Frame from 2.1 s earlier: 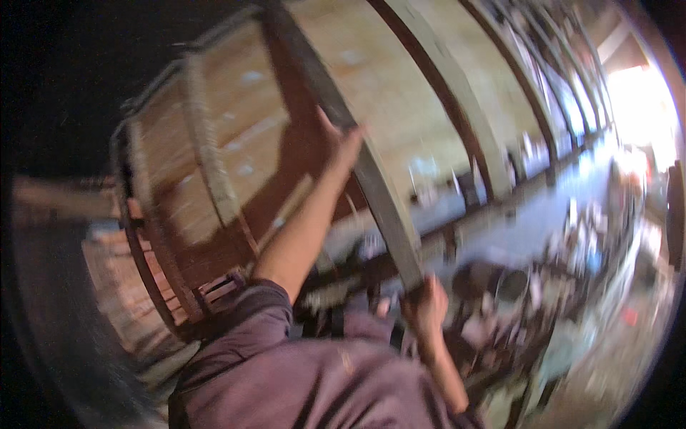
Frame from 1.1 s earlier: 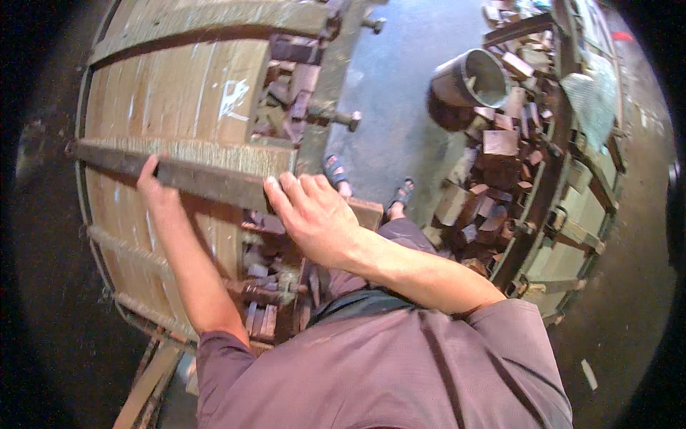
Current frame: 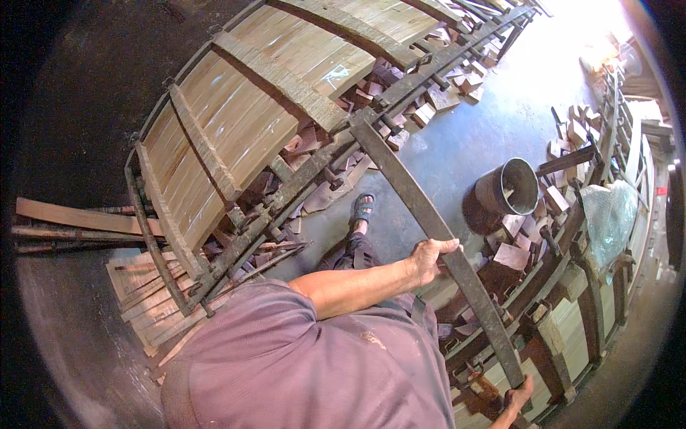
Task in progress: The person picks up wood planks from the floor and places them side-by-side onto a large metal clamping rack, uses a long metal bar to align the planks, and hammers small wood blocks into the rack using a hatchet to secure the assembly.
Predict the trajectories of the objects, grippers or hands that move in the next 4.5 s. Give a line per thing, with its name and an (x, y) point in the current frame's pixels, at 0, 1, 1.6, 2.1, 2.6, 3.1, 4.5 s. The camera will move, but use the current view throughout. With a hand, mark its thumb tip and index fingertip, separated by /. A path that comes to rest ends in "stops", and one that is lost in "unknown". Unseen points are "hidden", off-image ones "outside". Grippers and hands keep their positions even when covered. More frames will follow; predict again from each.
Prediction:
long dark metal bar: (439, 236) (421, 236) (377, 167) (306, 95) (287, 83) (278, 73) (287, 100)
left hand: (456, 237)/(458, 242) (426, 224)/(428, 227) (376, 193)/(359, 182) (331, 100)/(296, 93) (302, 81)/(272, 75) (284, 65)/(257, 63) (284, 75)/(266, 70)
right hand: (526, 372)/(524, 375) (499, 354)/(505, 349) (469, 286)/(475, 274) (399, 204)/(412, 167) (378, 182)/(393, 155) (352, 147)/(363, 124) (379, 61)/(371, 69)

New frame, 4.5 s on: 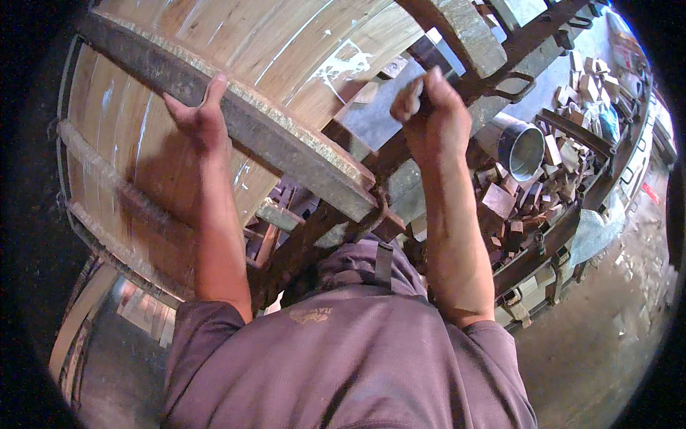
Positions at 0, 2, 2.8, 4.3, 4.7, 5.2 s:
long dark metal bar: (241, 123) (219, 101) (192, 91) (180, 89) stops
left hand: (216, 76)/(177, 69) (200, 72)/(157, 84) (276, 120)/(235, 112) unknown
right hand: (441, 73)/(425, 97) (400, 216)/(401, 207) (540, 199)/(541, 192) unknown

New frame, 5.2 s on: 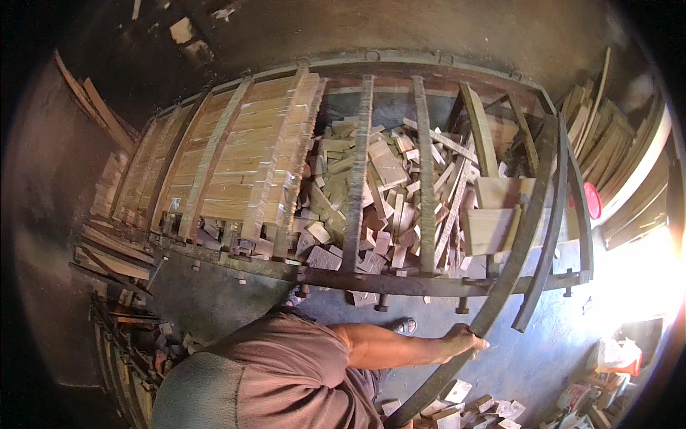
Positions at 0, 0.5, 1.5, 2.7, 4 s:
long dark metal bar: (502, 290) (182, 232) (194, 385) (216, 356) (218, 247)
left hand: (487, 343)/(480, 344) (304, 269)/(315, 272) (244, 385)/(250, 389) (257, 325)/(259, 326) (263, 236)/(258, 206)
right hand: (396, 400)/(419, 400) (295, 409)/(307, 406) outside outside (250, 375)/(259, 375)

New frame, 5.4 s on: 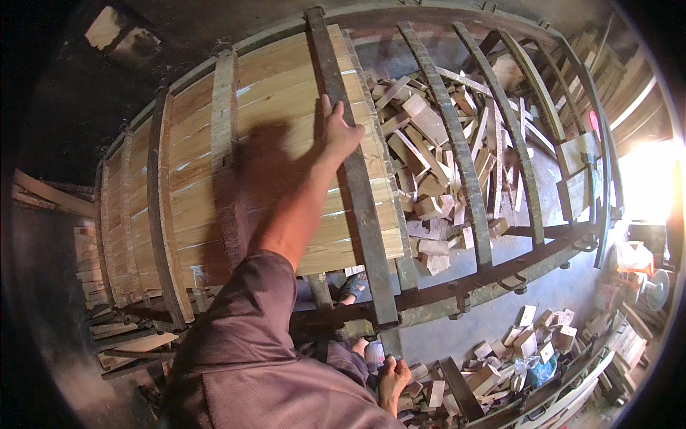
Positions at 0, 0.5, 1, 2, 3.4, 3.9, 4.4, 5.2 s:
long dark metal bar: (355, 172) (352, 190) (342, 185) (351, 193) stops
long dark metal bar: (602, 156) (602, 156) (602, 156) (605, 241) (367, 426) outside (302, 418) (300, 378)
left hand: (359, 126)/(339, 102) (360, 114)/(346, 93) (349, 167)/(329, 141) (566, 311)/(559, 291) (371, 424)/(385, 422) (320, 412)/(324, 410) (302, 382)/(308, 381) (293, 362)/(295, 353)
right hand: (391, 356)/(388, 367) (381, 346)/(379, 353) (490, 349)/(502, 342) (559, 331)/(573, 322) outside outside outside outside

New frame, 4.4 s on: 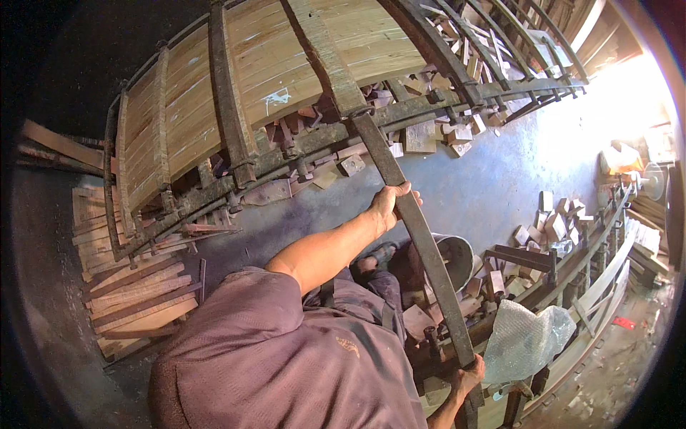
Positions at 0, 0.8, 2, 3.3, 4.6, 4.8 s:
long dark metal bar: (421, 236) (403, 186) (384, 235) (322, 53) (315, 31) (319, 55)
left hand: (409, 183)/(411, 188) (392, 164)/(389, 160) (348, 166)/(351, 168) (322, 47)/(291, 38) (321, 23)/(294, 18) (319, 24)/(292, 18)
right hand: (462, 364)/(474, 356) (457, 319)/(465, 313) (396, 304)/(410, 293) (397, 201)/(402, 200) (408, 175)/(410, 163) (407, 101)/(409, 102)

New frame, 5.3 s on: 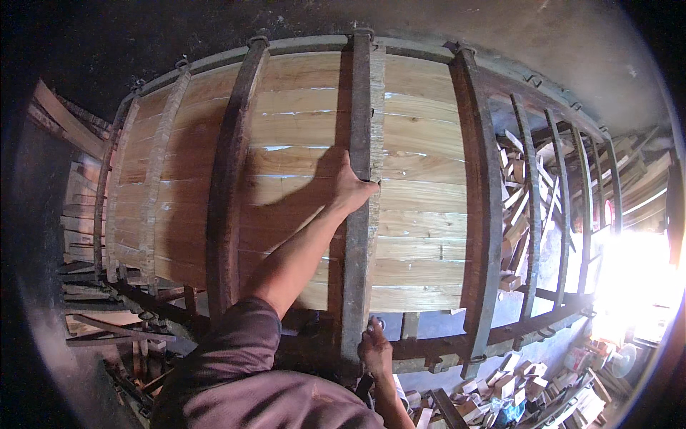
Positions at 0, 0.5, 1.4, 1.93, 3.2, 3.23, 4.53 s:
long dark metal bar: (359, 198) (361, 199) (353, 198) (352, 267) (339, 255) (340, 255) (356, 230)
rough wooden batten: (375, 198) (378, 199) (373, 200) (367, 283) stops
left hand: (374, 185)/(344, 151) (374, 186)/(344, 149) (372, 177)/(340, 139) (369, 280)/(342, 235) (357, 263)/(334, 219) (356, 263)/(333, 219) (361, 306)/(341, 273)
right hand: (364, 337)/(372, 320) (375, 342)/(380, 315) (374, 334)/(377, 310) (404, 363)/(411, 353) (386, 347)/(389, 335) (390, 350)/(393, 338) (380, 416)/(383, 412)

